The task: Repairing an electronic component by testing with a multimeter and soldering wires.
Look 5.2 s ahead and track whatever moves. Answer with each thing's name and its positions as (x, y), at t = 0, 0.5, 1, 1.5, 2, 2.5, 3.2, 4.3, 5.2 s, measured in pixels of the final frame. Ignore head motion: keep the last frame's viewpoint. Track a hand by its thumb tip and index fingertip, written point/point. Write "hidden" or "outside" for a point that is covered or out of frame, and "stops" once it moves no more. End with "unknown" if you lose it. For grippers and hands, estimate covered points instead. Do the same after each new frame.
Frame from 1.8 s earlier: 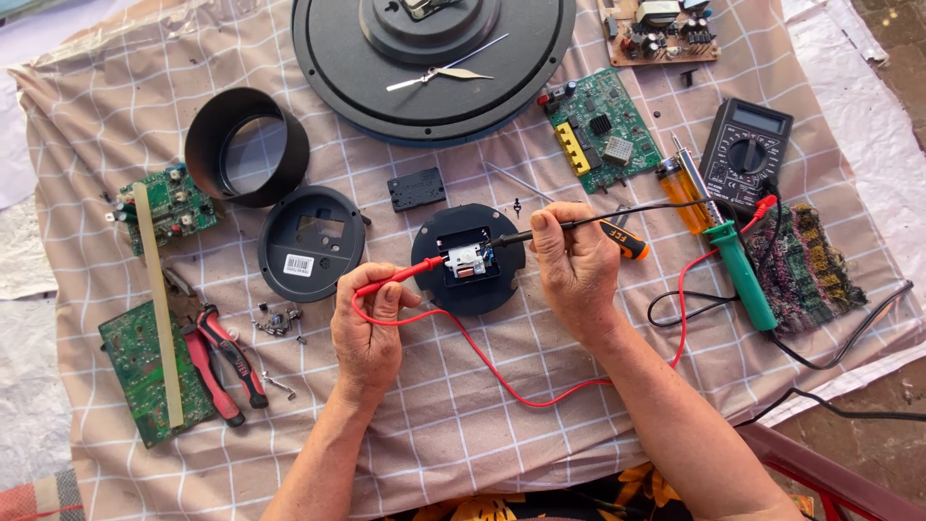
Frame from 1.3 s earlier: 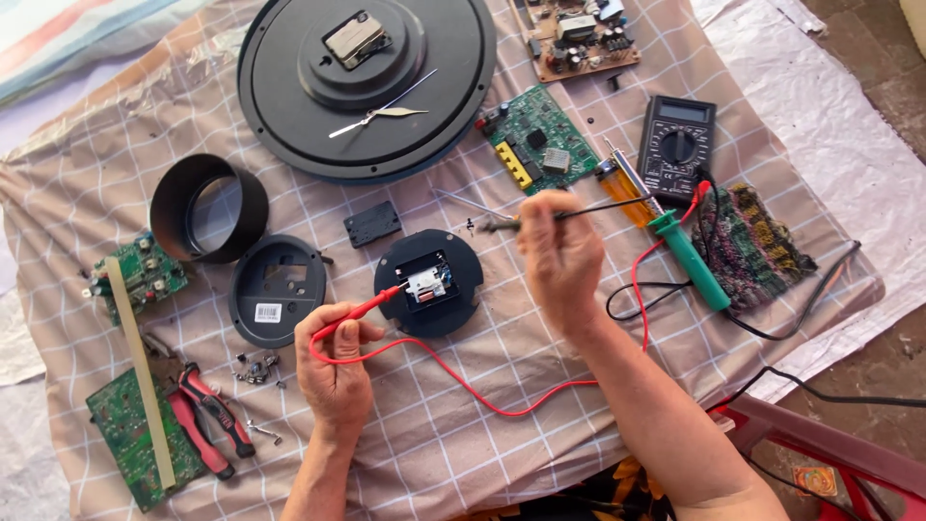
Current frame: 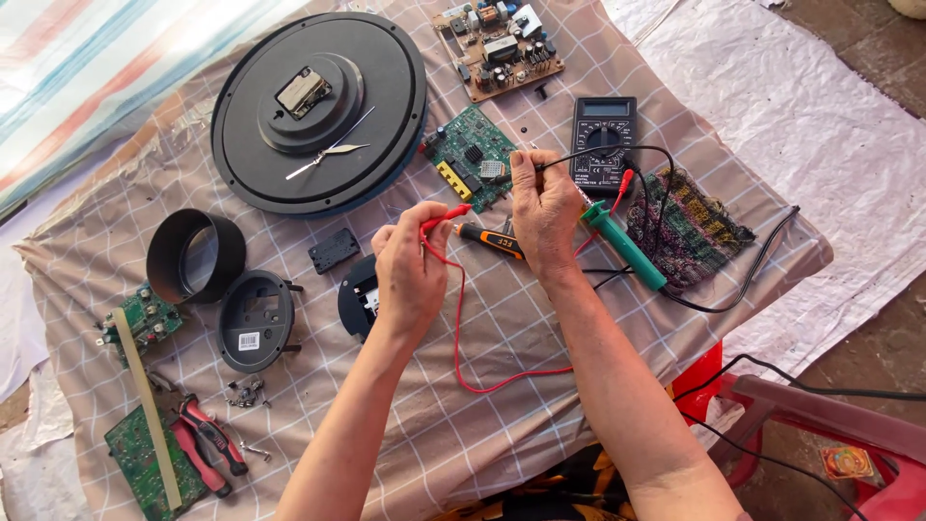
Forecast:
red multimeter probe: (446, 217) (455, 204) (455, 208) (311, 289) (296, 339) (306, 335) (312, 331) (319, 329) (310, 341)
black multimeter probe: (530, 171) (530, 171) (522, 176) (455, 233) (419, 272) (412, 275) (416, 271) (413, 270) (421, 274)
left hand: (447, 223)/(441, 212) (461, 210)/(457, 203) (465, 210)/(461, 201) (293, 311)/(296, 297) (276, 357)/(282, 345) (291, 352)/(296, 341) (298, 345)/(305, 335) (308, 343)/(314, 333) (296, 356)/(302, 345)
right hand: (523, 154)/(519, 167) (518, 157)/(516, 169) (510, 161)/(511, 171) (466, 207)/(462, 220) (433, 246)/(429, 261) (429, 247)/(424, 260) (426, 248)/(423, 258) (422, 248)/(421, 260) (438, 244)/(431, 260)

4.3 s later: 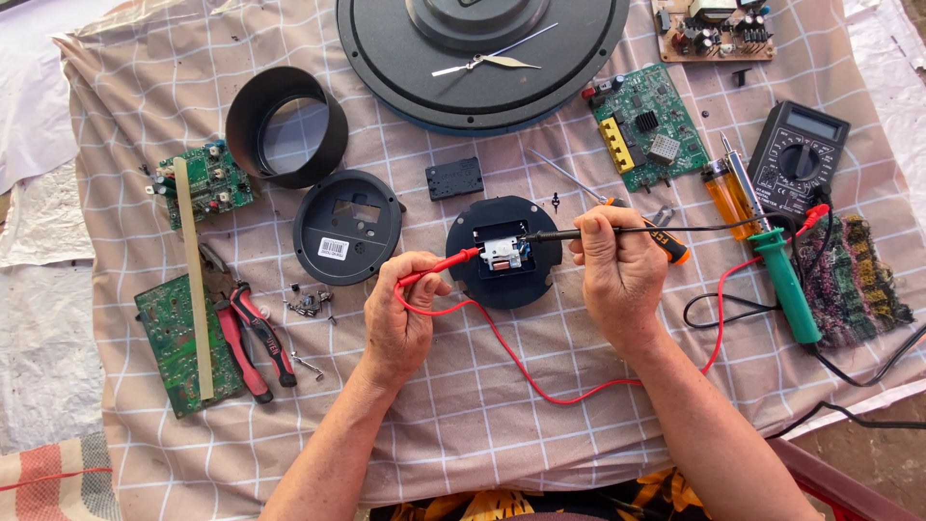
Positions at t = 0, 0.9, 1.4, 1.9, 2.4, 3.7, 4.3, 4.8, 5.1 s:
right hand: (595, 213)/(581, 225) (628, 216)/(598, 229) (605, 212)/(582, 232) (596, 212)/(575, 233) (593, 214)/(578, 235) (611, 212)/(588, 223) (592, 215)/(576, 221) stops

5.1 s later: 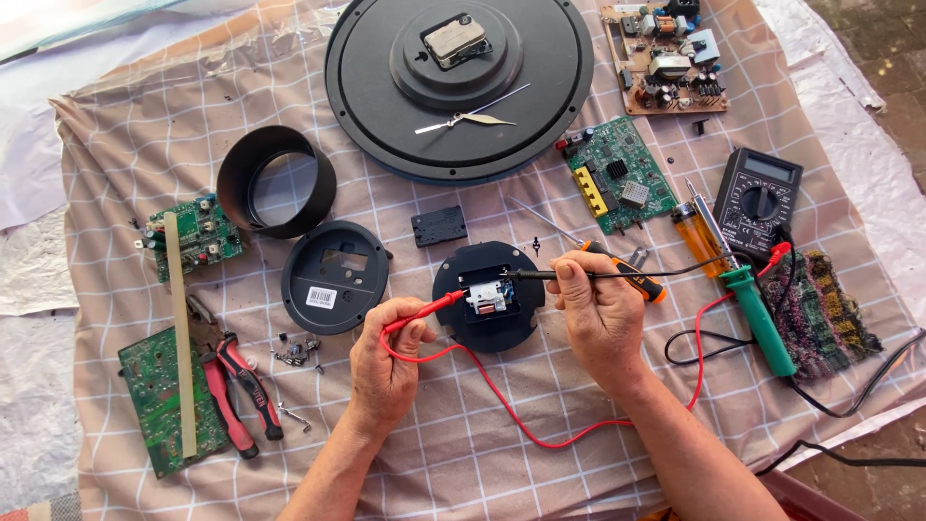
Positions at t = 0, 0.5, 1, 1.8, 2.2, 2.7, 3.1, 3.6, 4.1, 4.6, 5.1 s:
red multimeter probe: (430, 308) (429, 311) (417, 314) (422, 322) (432, 385) (452, 379) (454, 371) (455, 365) (453, 372) (454, 374) (464, 376)
black multimeter probe: (550, 275) (549, 275) (561, 283) (574, 307) (484, 337) (477, 360) (473, 355) (473, 347) (477, 354) (477, 352) (490, 357)
left hand: (416, 322)/(419, 311) (416, 324)/(418, 314) (397, 326)/(401, 312) (409, 349)/(401, 330) (436, 357)/(444, 355) (453, 368)/(455, 342) (458, 365)/(464, 337) (456, 360)/(466, 338) (467, 367)/(469, 348) (459, 368)/(467, 349) (471, 370)/(482, 353)
right hand: (565, 260)/(555, 267) (567, 261)/(556, 268) (603, 258)/(576, 270) (559, 308)/(562, 290) (491, 360)/(486, 337) (472, 368)/(454, 347) (507, 390)/(510, 376) (771, 313)/(767, 313) (594, 228)/(578, 216) (581, 291)/(582, 278) (556, 345)/(571, 337)

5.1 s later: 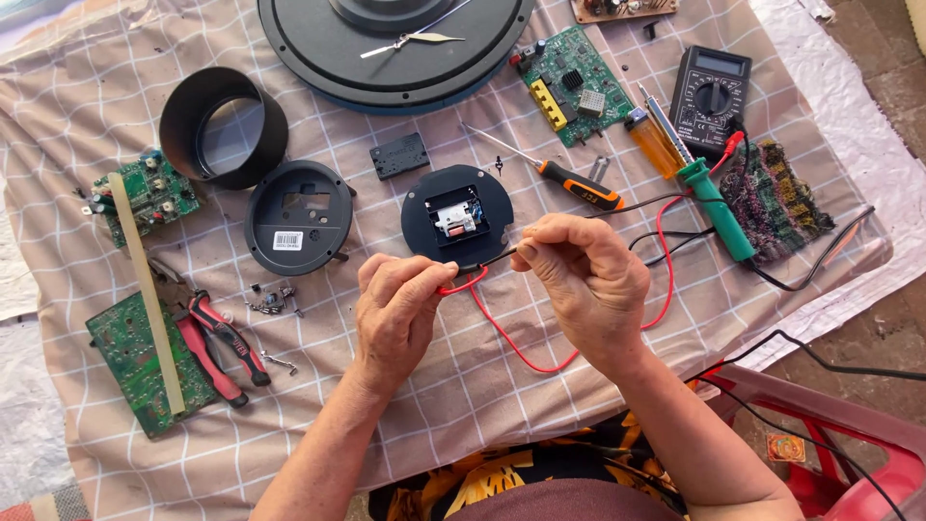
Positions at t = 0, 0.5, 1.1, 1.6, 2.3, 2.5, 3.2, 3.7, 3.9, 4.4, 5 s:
red multimeter probe: (440, 291) (447, 297) (448, 299) (447, 302) (449, 308) (456, 311) (459, 310) (393, 297) (402, 298) stops
black multimeter probe: (463, 269) (469, 274) (472, 274) (473, 280) (476, 280) (482, 285) (491, 281) (496, 255) (489, 268) (487, 266) (494, 272)
left hand: (446, 284)/(454, 266) (452, 288)/(461, 272) (450, 289)/(460, 275) (451, 295)/(460, 282) (457, 298)/(465, 287) (464, 300)/(470, 293) (469, 302)/(475, 293) (444, 289)/(413, 258) (452, 292)/(425, 255) (442, 282)/(434, 272) (447, 286)/(439, 277)
right hand: (524, 246)/(537, 236) (486, 276)/(492, 264) (519, 265)/(515, 250) (535, 267)/(531, 243) (536, 267)/(532, 255) (505, 284)/(496, 272) (504, 286)/(499, 271) (546, 250)/(544, 239) (538, 262)/(535, 249) (594, 222)/(585, 207) (570, 231)/(572, 218)

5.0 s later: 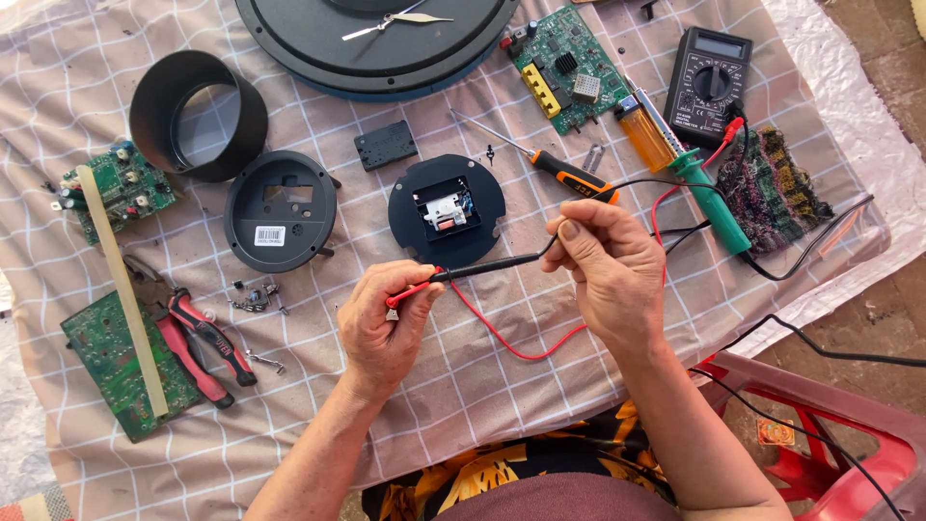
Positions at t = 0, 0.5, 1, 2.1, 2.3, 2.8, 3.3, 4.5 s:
red multimeter probe: (394, 301) (410, 310) (467, 321) (500, 313) (497, 306) (447, 266) (414, 183) outside
black multimeter probe: (486, 268) (488, 266) (510, 283) (511, 304) (505, 301) (484, 320) (455, 224) (327, 509)
green-handled soldering iron: (692, 172) (692, 172) (692, 172) (692, 172) (690, 179) (698, 198) (693, 250) (790, 159)
left hand: (437, 282)/(429, 273) (454, 291)/(445, 277) (507, 316)/(502, 278) (530, 308)/(535, 289) (528, 301)/(531, 297) (493, 250)/(497, 246) (438, 128)/(442, 136) (337, 510)/(336, 488)
right hand: (565, 224)/(567, 209) (533, 252)/(541, 234) (539, 286)/(544, 268) (642, 270)/(647, 239) (705, 240)/(744, 202) (743, 259)/(762, 238) (788, 289)/(793, 262) (794, 215)/(847, 191)

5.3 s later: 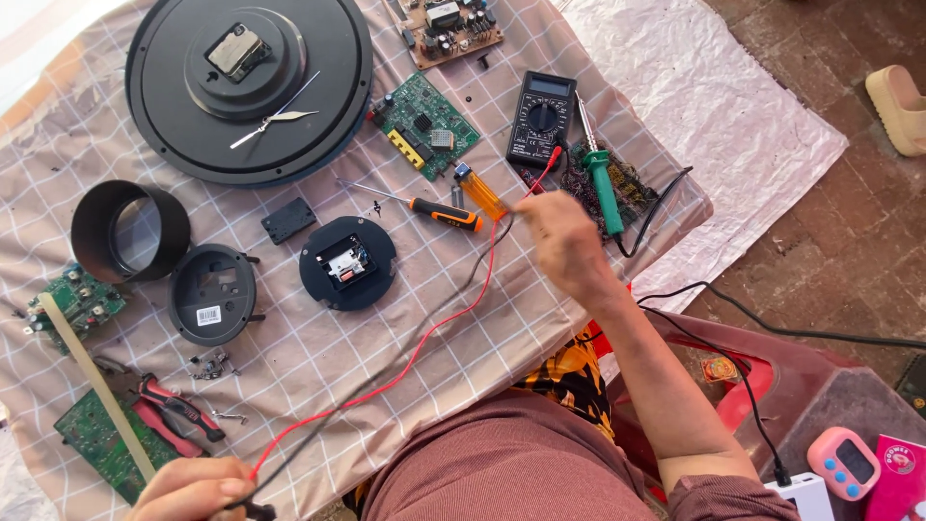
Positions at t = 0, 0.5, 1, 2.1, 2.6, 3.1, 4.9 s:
red multimeter probe: (249, 476) (178, 423) (461, 193) (486, 171) stops
black multimeter probe: (255, 509) (242, 429) (464, 260) (494, 205) stops
green-handled soldering iron: (598, 165) (598, 165) (598, 165) (598, 165) (593, 167) (616, 156) (358, 348)
left hand: (246, 496)/(240, 488) (203, 383)/(201, 380) (492, 194)/(492, 194) (570, 461)/(662, 395) unknown
right hand: (523, 216)/(515, 204) (622, 197)/(610, 196) (594, 241)/(584, 232) (612, 265)/(609, 250) (599, 210)/(610, 190) (618, 192)/(630, 184) (408, 369)/(406, 334)

